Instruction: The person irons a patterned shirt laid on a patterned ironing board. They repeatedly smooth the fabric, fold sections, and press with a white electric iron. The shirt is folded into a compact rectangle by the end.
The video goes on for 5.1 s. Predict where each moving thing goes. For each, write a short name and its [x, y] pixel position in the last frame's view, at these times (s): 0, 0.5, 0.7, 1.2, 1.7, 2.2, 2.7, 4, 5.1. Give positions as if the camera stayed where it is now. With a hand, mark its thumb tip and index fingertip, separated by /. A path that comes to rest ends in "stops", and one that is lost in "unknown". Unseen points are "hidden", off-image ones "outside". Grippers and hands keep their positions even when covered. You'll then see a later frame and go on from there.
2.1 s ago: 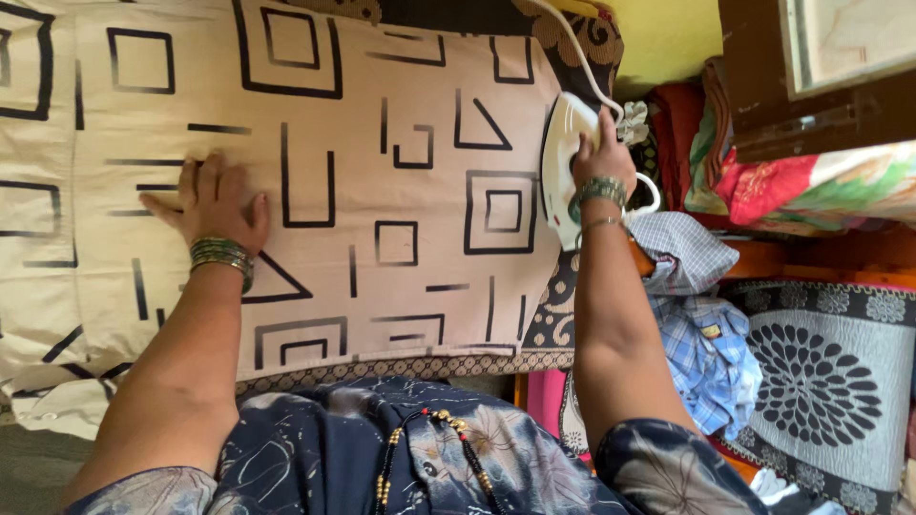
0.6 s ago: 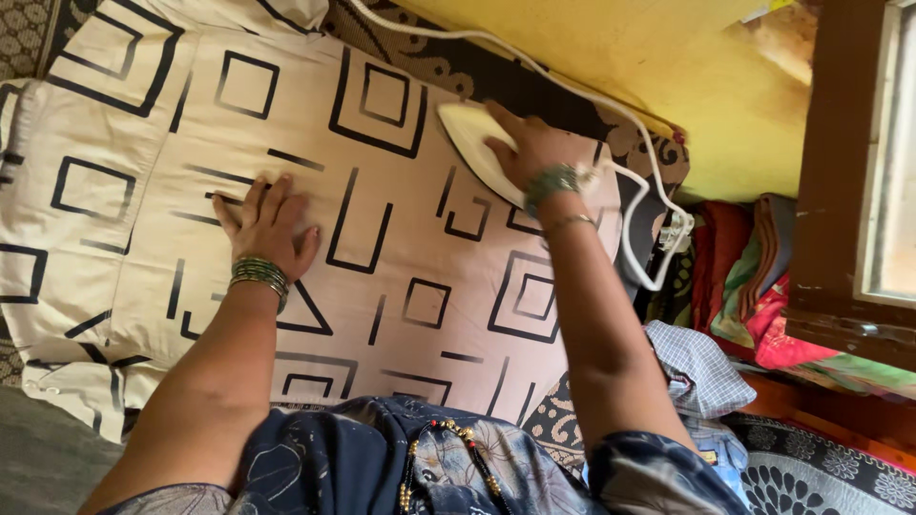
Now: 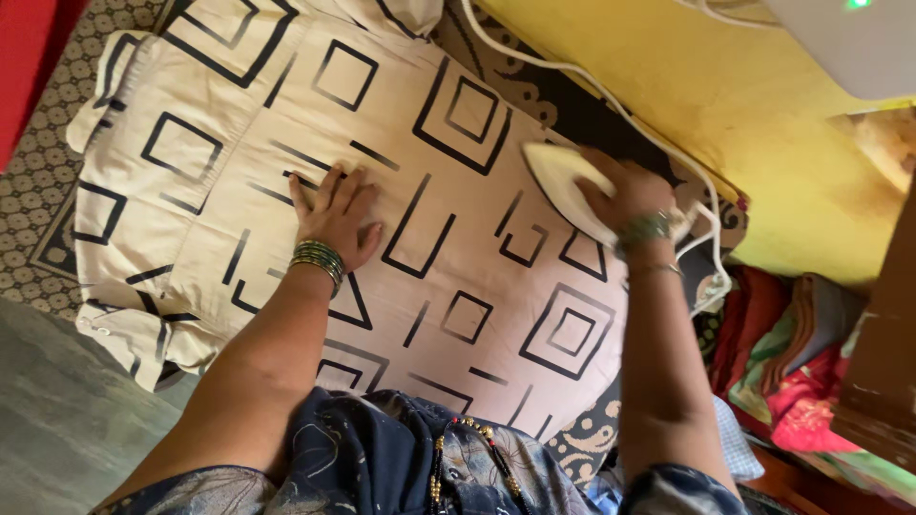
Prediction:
white electric iron: [584, 193] [513, 117] [612, 178] [561, 178] [447, 100] [615, 211] [463, 193] [250, 73] [253, 145]
left hand: [376, 227]/[372, 188] [376, 226]/[370, 186] [378, 224]/[371, 186] [368, 225]/[363, 184] [375, 227]/[369, 185] [377, 221]/[370, 175] [378, 212]/[374, 170] [223, 139]/[213, 97] [192, 168]/[165, 124]
right hand: [577, 184]/[589, 151] [507, 100]/[522, 63] [609, 160]/[630, 127] [553, 164]/[566, 133] [427, 85]/[437, 49] [623, 186]/[648, 163] [462, 187]/[471, 149] [239, 53]/[246, 10] [236, 118]/[261, 82]

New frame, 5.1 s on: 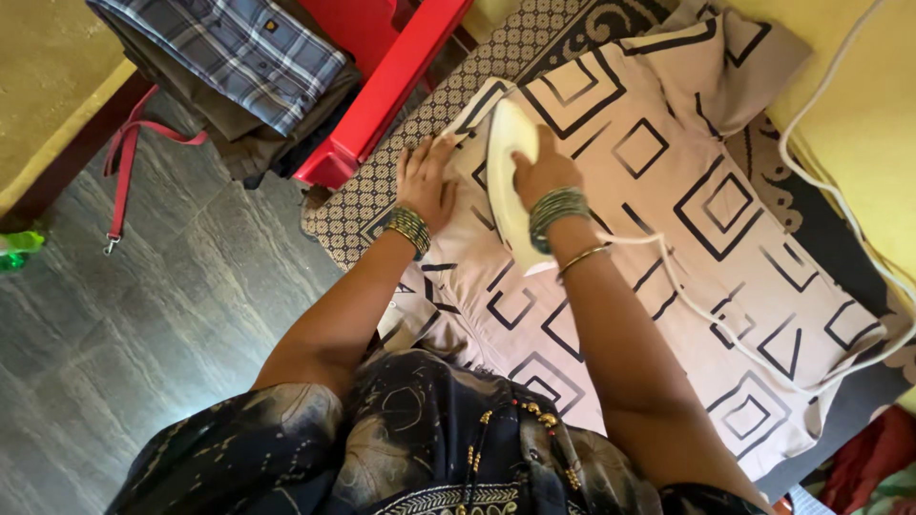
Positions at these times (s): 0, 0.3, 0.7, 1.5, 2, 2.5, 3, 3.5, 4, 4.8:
white electric iron: [517, 179] [540, 176] [506, 212] [545, 345] [584, 372] [718, 447] [801, 487] outside [897, 437] [821, 474]
left hand: [450, 182]/[448, 141] [442, 190]/[438, 152] [435, 197]/[427, 167] [434, 207]/[435, 190] [435, 212]/[435, 185] [458, 252]/[464, 240] [614, 269]/[626, 258] [634, 241]/[650, 221] [638, 241]/[656, 220] [652, 242]/[672, 219]
right hand: [517, 153]/[546, 124] [536, 158]/[561, 127] [500, 205]/[512, 168] [527, 352]/[528, 313] [583, 365]/[608, 333] [736, 442]/[763, 430] [832, 480]/[859, 475] outside [912, 441]/outside [842, 492]/[843, 447]

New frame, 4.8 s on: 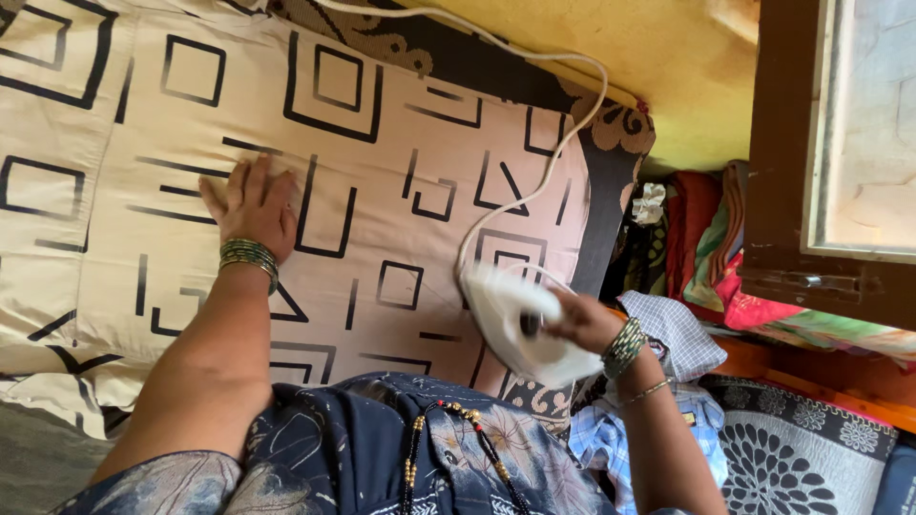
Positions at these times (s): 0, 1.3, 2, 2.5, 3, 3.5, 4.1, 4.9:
white electric iron: [524, 326] [645, 119] [663, 120] [659, 120] [594, 169] stops
cream shirt with black geometric pattern: [279, 207] [279, 207] [279, 207] [279, 207] [279, 207] [320, 240] [365, 221] [384, 214]
left hand: [284, 212]/[290, 180] [291, 209]/[298, 175] [296, 207]/[300, 172] [297, 207]/[301, 173] [304, 204]/[308, 171] [289, 229]/[273, 185] [142, 323]/[128, 323] [175, 295]/[170, 316]
right hand: [545, 330]/[538, 291] [626, 161]/[655, 144] [632, 165]/[652, 154] [632, 167]/[651, 157] [641, 184]/[688, 169] [513, 371]/[537, 366] [542, 356]/[542, 361] [557, 360]/[559, 365]

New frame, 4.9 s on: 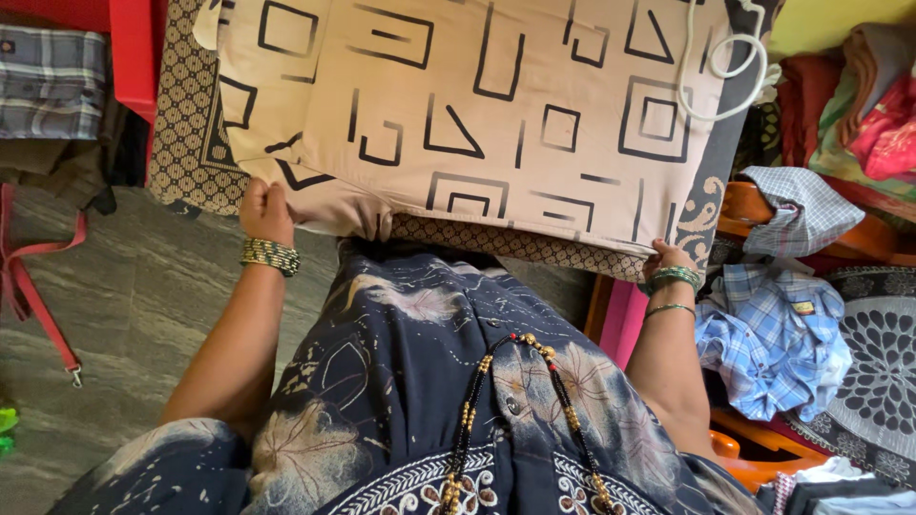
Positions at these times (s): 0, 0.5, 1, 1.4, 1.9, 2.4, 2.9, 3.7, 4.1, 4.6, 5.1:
cream shirt with black geometric pattern: [458, 93] [417, 132] [408, 110] [389, 97] [384, 102] [384, 93] [381, 90] [398, 79] [417, 46] [431, 31] [431, 31]
left hand: [276, 181]/[275, 202] [243, 239]/[225, 245] [202, 110]/[184, 108] [261, 86]/[209, 48] [214, 220]/[149, 202] [118, 151]/[95, 147] outside [206, 43]/[188, 43] [349, 6]/outside [421, 80]/[413, 31] [445, 63]/[432, 8]
right hand: [657, 237]/[660, 243] [620, 276]/[624, 283] [654, 204]/[648, 205] [607, 150]/[619, 147] [574, 174]/[591, 152] [561, 147]/[568, 124] [573, 131]/[583, 108] [619, 146]/[647, 114] [706, 43]/[752, 18] outside outside

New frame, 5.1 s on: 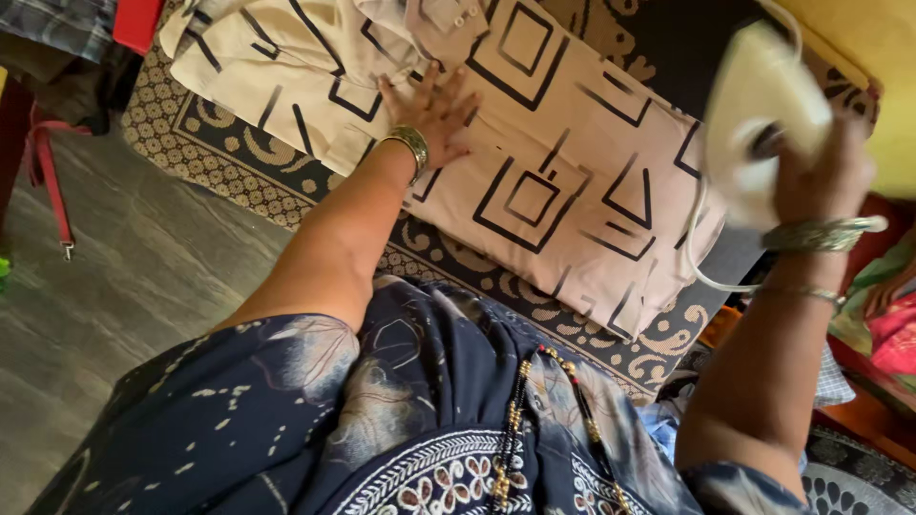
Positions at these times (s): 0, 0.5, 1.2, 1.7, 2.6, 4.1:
white electric iron: [766, 129] [512, 242] [440, 213] [429, 190] [401, 176] [676, 246]
left hand: [470, 151]/[477, 95] [393, 154]/[397, 112] [329, 150]/[314, 74] [330, 145]/[307, 68] [313, 111]/[313, 75] [431, 134]/[434, 94]
right hand: [784, 148]/[817, 124] [495, 242]/[509, 212] [411, 217]/[419, 184] [397, 203]/[396, 166] [367, 172]/[369, 131] [696, 225]/[729, 210]

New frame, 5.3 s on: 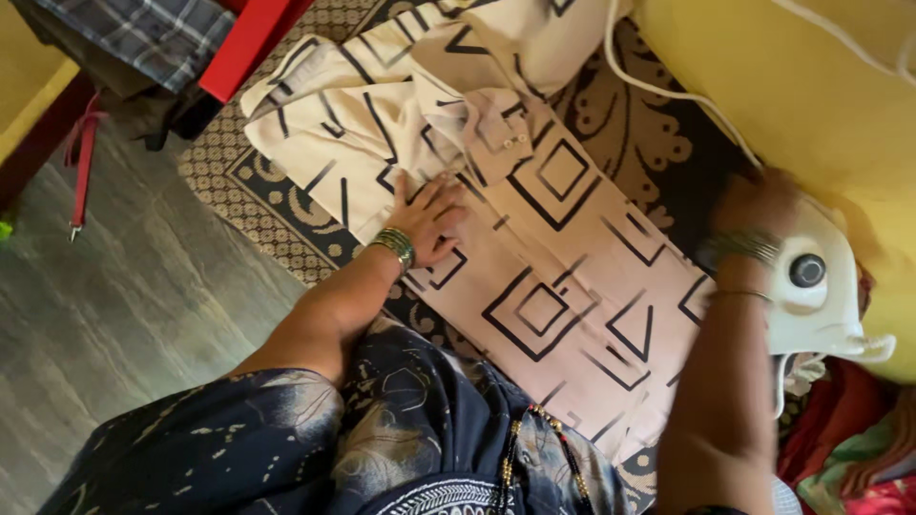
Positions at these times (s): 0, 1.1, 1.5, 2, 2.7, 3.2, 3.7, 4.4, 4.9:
white electric iron: [809, 275] [792, 270] [786, 268] [786, 268] [786, 268] [786, 268] [786, 268] [748, 298] [530, 309]
cream shirt with black geometric pattern: [501, 222] [490, 217] [492, 233] [471, 229] [473, 225] [482, 228] [516, 226] stops
left hand: [454, 243]/[462, 211] [444, 243]/[457, 213] [415, 214]/[408, 186] [328, 165]/[317, 153] [338, 178]/[303, 163] [358, 184]/[331, 170] [406, 200]/[371, 150] [457, 236]/[459, 196] [438, 231]/[442, 196]
right hand: [745, 189]/[780, 176] [791, 300]/[791, 286] [734, 411]/[723, 406] [624, 409]/[621, 398] [597, 410]/[606, 402] [621, 419]/[625, 412] [798, 325]/[838, 319] [760, 310]/[801, 302] [519, 320]/[524, 285]

